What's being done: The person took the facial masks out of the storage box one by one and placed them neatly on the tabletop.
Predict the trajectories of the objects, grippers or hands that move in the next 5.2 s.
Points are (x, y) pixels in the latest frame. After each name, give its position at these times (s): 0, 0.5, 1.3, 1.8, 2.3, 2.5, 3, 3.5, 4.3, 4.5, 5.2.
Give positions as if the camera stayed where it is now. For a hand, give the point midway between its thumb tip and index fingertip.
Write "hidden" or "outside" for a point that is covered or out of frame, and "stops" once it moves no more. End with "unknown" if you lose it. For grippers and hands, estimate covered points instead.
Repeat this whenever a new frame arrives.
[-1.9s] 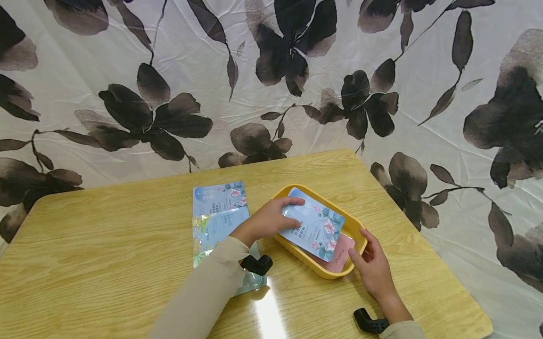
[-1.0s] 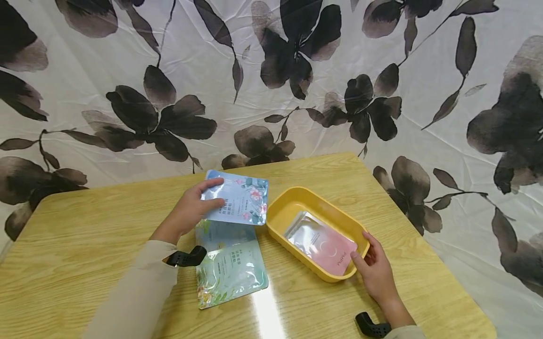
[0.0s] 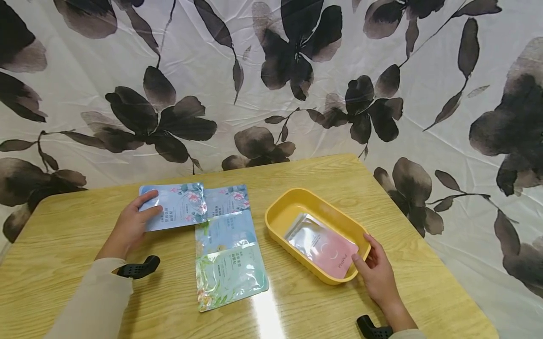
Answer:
left hand: (156, 195) (145, 201) (146, 195) (150, 201) (155, 200) (154, 202) (149, 203) (160, 191) (267, 196) (283, 201) (296, 219)

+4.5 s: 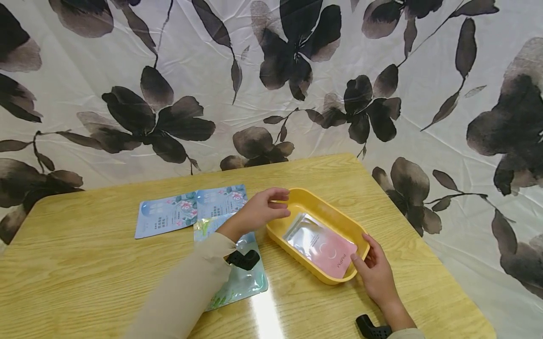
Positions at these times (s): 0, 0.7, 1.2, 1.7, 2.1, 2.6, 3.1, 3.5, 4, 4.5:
pink and silver facial mask packet: (320, 245) (320, 245) (320, 246) (320, 245) (318, 242) (308, 231) (289, 212) (270, 206) (223, 204) (193, 209)
left hand: (282, 202) (296, 219) (295, 223) (299, 225) (298, 224) (294, 211) (266, 193) (242, 189) (206, 192) (175, 198)

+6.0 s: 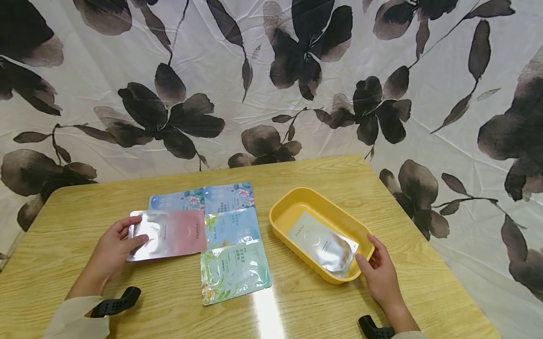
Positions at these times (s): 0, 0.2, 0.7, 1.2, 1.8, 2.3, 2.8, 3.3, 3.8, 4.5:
left hand: (141, 225) (140, 228) (143, 232) (144, 236) (144, 237) (164, 222) (239, 211) (292, 217) (308, 224) (306, 227)

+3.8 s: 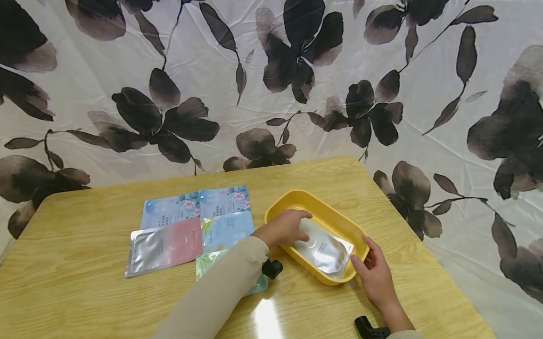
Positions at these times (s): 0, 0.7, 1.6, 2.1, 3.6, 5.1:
pale green and silver facial mask packet: (318, 247) (319, 247) (303, 217) (282, 209) (201, 236) (158, 286)
left hand: (303, 226) (302, 229) (295, 210) (271, 202) (177, 228) (135, 276)

